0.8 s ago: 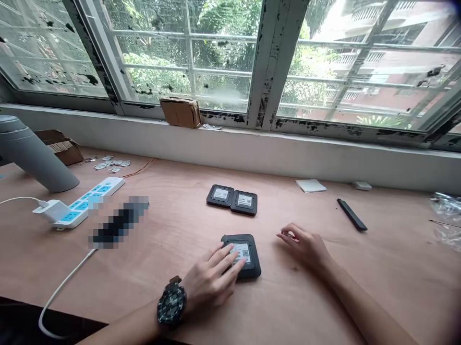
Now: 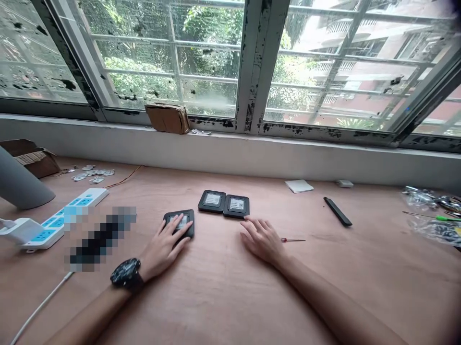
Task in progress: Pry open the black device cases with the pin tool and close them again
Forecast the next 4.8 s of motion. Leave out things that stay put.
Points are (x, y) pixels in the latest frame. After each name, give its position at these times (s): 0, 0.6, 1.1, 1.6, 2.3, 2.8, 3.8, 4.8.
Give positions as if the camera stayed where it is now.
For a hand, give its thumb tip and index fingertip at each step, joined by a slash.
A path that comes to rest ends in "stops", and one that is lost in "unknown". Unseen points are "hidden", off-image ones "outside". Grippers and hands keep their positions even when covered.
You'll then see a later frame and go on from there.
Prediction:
black device case with white label: (179, 223) (201, 200) (218, 205) stops
black device case with white label: (212, 201) (224, 204) (244, 209) stops
black device case with white label: (237, 206) (247, 235) (245, 250) (247, 250) (251, 254) (253, 264) stops
small red-handled pin tool: (291, 240) (291, 240) (291, 240) hidden hidden (276, 240) (271, 237) (267, 219)
left hand: (187, 240)/(193, 223) (212, 216)/(216, 203) (232, 220)/(234, 207) (219, 265)/(223, 232) (242, 258)/(240, 239) (243, 269)/(244, 239) (240, 294)/(241, 238) (226, 275)/(230, 237)
right hand: (245, 234)/(241, 223) (245, 269)/(240, 243) (245, 284)/(238, 258) (275, 250)/(272, 230) (285, 239)/(280, 236) (285, 228)/(280, 225) (276, 227)/(270, 226) (269, 219)/(263, 215)

